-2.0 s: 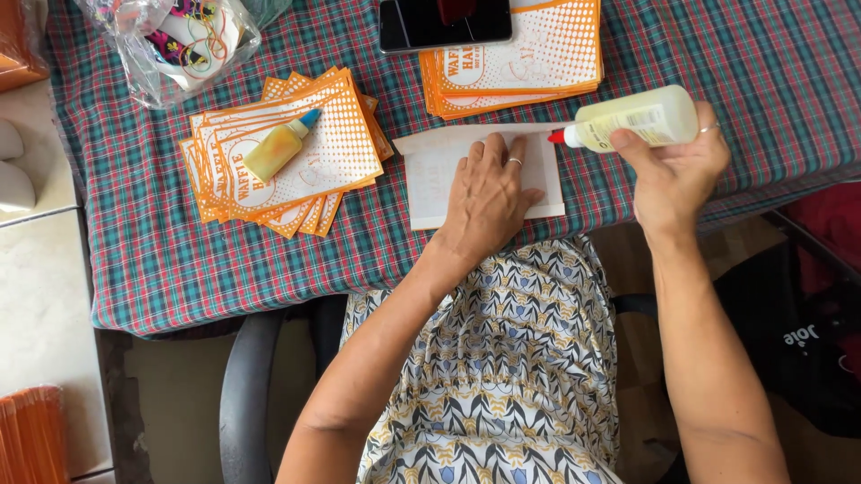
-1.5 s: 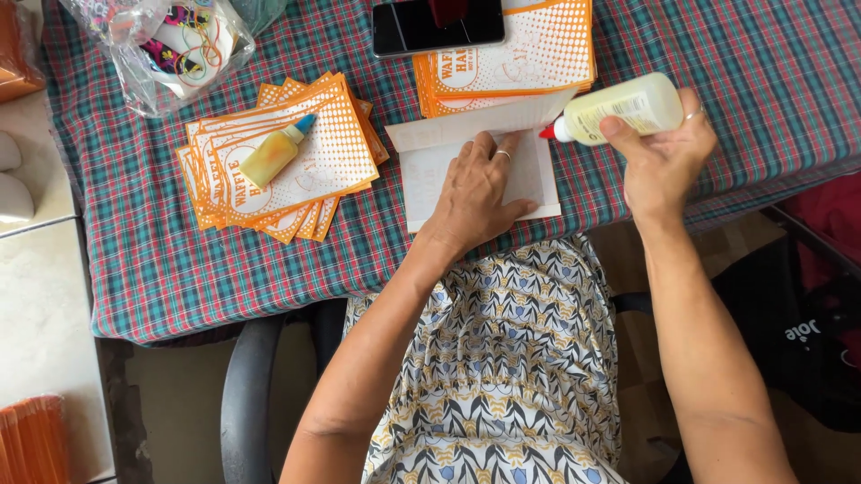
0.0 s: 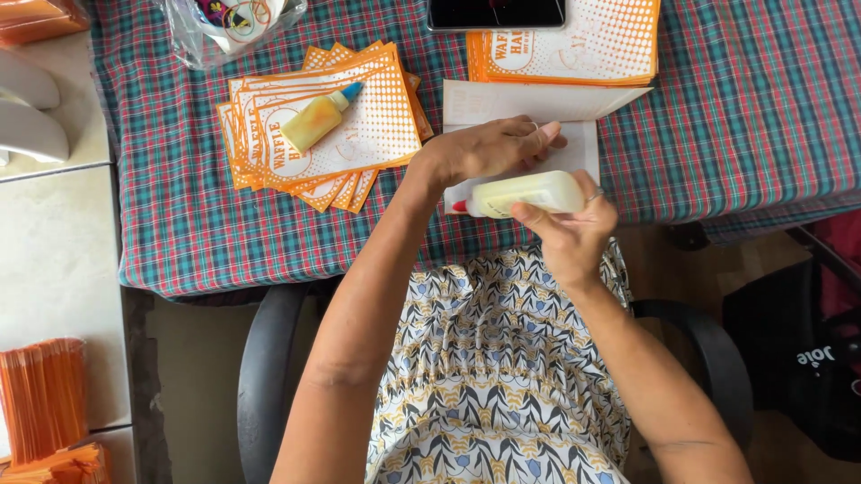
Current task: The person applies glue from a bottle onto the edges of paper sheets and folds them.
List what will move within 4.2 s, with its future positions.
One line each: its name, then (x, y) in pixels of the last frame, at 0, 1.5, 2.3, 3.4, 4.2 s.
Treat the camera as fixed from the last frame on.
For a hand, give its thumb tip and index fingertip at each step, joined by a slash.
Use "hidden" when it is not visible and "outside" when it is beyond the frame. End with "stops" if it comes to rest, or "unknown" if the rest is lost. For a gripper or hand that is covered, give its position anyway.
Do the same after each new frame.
large glue bottle with red tip: (525, 196) (693, 137) stops
small glue bottle with blue cap: (318, 118) (318, 118) (318, 118) (281, 91) (310, 112)
orange and white folded paper sheet: (525, 141) (518, 165) (524, 169) (467, 82) (350, 109)
orange and white folded paper sheet: (572, 43) (572, 43) (572, 43) (572, 43) (581, 65)
left hand: (559, 120)/(549, 162) (476, 211)/(479, 209) (529, 158)/(511, 122) (285, 113)/(246, 69) (407, 108)/(384, 64)
right hand: (513, 203)/(540, 180) (592, 208)/(583, 206) (596, 210)/(581, 122) (516, 115)/(483, 81) (592, 122)/(560, 94)

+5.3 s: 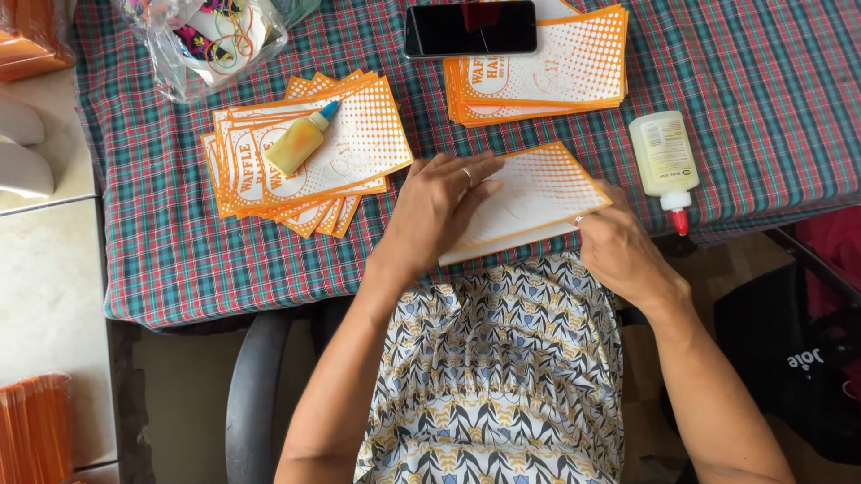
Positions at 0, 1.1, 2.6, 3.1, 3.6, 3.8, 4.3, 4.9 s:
large glue bottle with red tip: (665, 159) (639, 145) (600, 206) (494, 226) (656, 156) stops
orange and white folded paper sheet: (518, 204) (490, 160) (488, 156) (486, 153) (489, 198) stops
left hand: (501, 188)/(506, 168) (533, 209)/(516, 151) (526, 186)/(519, 167) (516, 156)/(512, 193) (511, 268)/(516, 276) (466, 248)/(463, 245) (454, 248)/(453, 245) (454, 247)/(454, 241)
right hand: (585, 224)/(559, 224) (621, 158)/(653, 132) (582, 220)/(609, 190) (489, 240)/(507, 213) (662, 142)/(684, 112) (648, 154)/(665, 140) (556, 224)/(548, 226) (560, 225)/(543, 166)

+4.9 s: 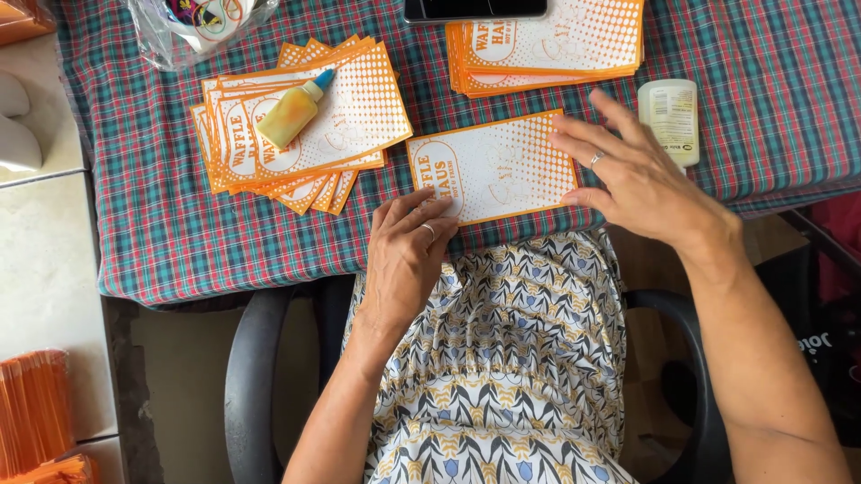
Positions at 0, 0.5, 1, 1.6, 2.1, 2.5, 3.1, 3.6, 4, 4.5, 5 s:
small glue bottle with blue cap: (292, 114) (292, 114) (292, 114) (283, 96) (312, 97) (300, 111) stops
orange and white folded paper sheet: (494, 168) (496, 171) (494, 171) (420, 91) (333, 113) stops
orange and white folded paper sheet: (554, 36) (554, 36) (554, 36) (554, 36) (554, 17) (552, 84) (516, 168) (520, 170) (516, 159) (500, 160) (493, 171)
orange and white folded paper sheet: hidden hidden hidden hidden hidden (546, 18) (546, 18) (546, 18) (546, 18) (559, 60) (569, 21)
left hand: (456, 224)/(456, 217) (519, 156)/(481, 138) (498, 187)/(417, 141) (278, 112)/(231, 60) (318, 130)/(280, 80) (422, 114)/(425, 78) (500, 177)/(502, 160) (502, 153)/(499, 155) (571, 254)/(548, 222) (512, 192)/(522, 191) (524, 187)/(512, 193)
right hand: (568, 202)/(552, 138) (570, 205)/(549, 118) (523, 228)/(514, 131) (487, 116)/(443, 88) (474, 92)/(462, 40) (570, 143)/(534, 122) (636, 188)/(594, 167) (620, 183)/(610, 166) (542, 177)/(535, 170) (603, 117)/(589, 81) (629, 39)/(603, 6)

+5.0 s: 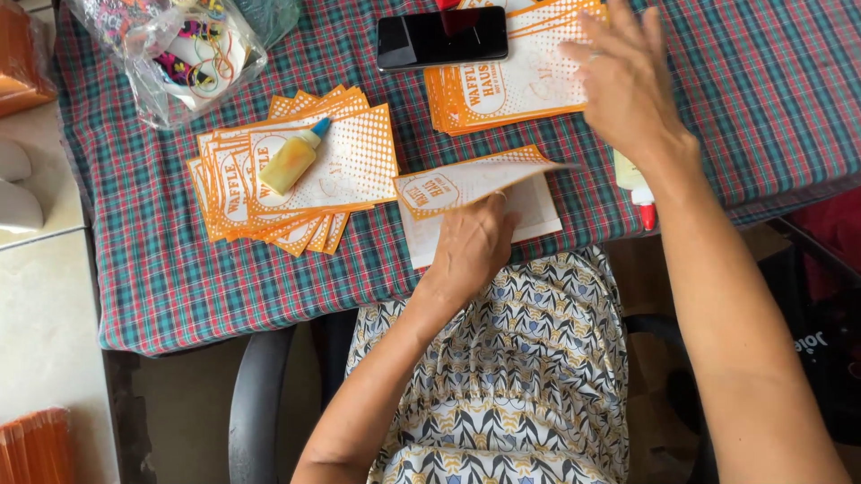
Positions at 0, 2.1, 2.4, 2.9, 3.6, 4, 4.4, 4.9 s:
large glue bottle with red tip: (632, 177) (712, 144) (633, 125) (626, 146) (646, 190) (615, 212) (505, 237) (667, 147)
orange and white folded paper sheet: (479, 202) (482, 165) (482, 159) (483, 160) (480, 162) (479, 158) (475, 157) (481, 186)
left hand: (510, 214)/(499, 221) (534, 209)/(514, 151) (535, 206)/(515, 150) (539, 213)/(514, 150) (544, 224)/(514, 149) (524, 191)/(525, 163) (516, 163)/(506, 193) (547, 227)/(537, 226)
right hand: (595, 74)/(568, 46) (630, 165)/(693, 135) (616, 134)/(677, 109) (610, 149)/(658, 133) (632, 198)/(674, 173) (605, 218)/(645, 198) (506, 243)/(533, 222) (678, 131)/(700, 118)

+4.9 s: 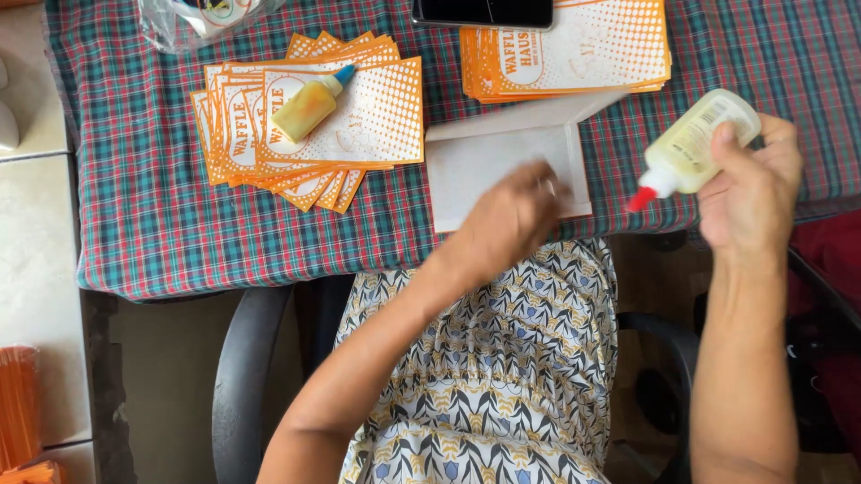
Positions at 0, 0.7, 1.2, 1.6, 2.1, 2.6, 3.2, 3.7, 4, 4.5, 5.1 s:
small glue bottle with blue cap: (308, 108) (308, 108) (308, 108) (308, 108) (308, 108) (308, 108) (308, 108) (318, 86) (153, 56) (237, 82) (308, 104)
orange and white folded paper sheet: (509, 159) (506, 173) (506, 173) (508, 175) (511, 173) (509, 175) (506, 176) (495, 148) (343, 100) (340, 111) (340, 111)
orange and white folded paper sheet: (584, 48) (584, 48) (584, 48) (584, 48) (584, 48) (584, 48) (584, 48) (584, 48) (584, 48) (571, 33) (520, 179)
left hand: (574, 208)/(561, 207) (459, 228)/(471, 217) (459, 225)/(469, 218) (478, 226)/(470, 215) (570, 210)/(502, 126) (485, 176)/(498, 124) (515, 208)/(482, 126) (315, 119)/(289, 56) (169, 74)/(121, 49) (363, 105)/(327, 56) (502, 209)/(499, 177)
right hand: (715, 127)/(738, 116) (583, 214)/(579, 206) (580, 208)/(575, 202) (590, 219)/(572, 133) (582, 213)/(571, 130) (534, 209)/(523, 144) (512, 216)/(516, 153) (550, 161)/(530, 142) (357, 169)/(340, 116) (581, 109)/(560, 51) (597, 220)/(561, 183)

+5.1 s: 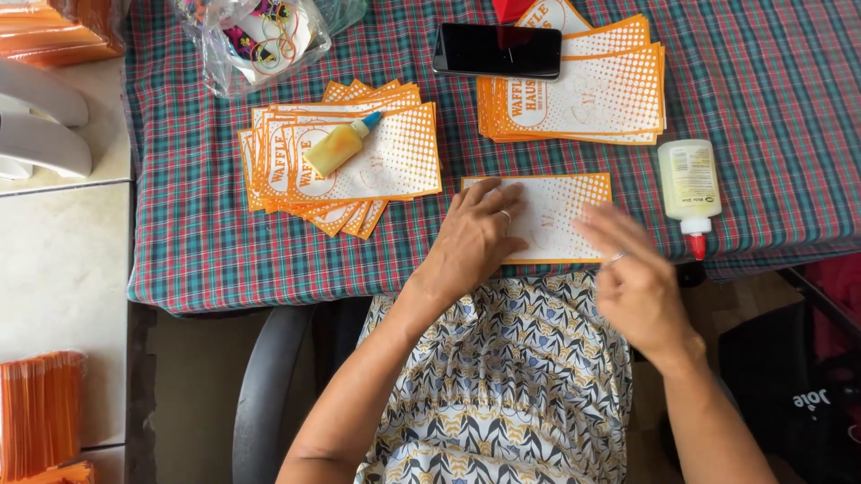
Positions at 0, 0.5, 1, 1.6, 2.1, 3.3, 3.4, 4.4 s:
large glue bottle with red tip: (689, 184) (689, 184) (689, 184) (689, 184) (689, 184) (690, 199) (688, 201) (708, 182)
orange and white folded paper sheet: (535, 219) (551, 209) (565, 196) (556, 207) (559, 207) (545, 202) (543, 204) (539, 207)
left hand: (519, 246)/(516, 217) (523, 199)/(520, 187) (534, 187)/(530, 178) (535, 188)/(530, 185) (553, 228)/(559, 221) (594, 238)/(582, 166) stops
right hand: (611, 259)/(575, 224) (634, 232)/(611, 222) (690, 203)/(663, 186) (581, 226)/(584, 232) (600, 210)/(581, 189) (664, 201)/(703, 189) (665, 202)/(704, 189) (688, 187)/(740, 181)

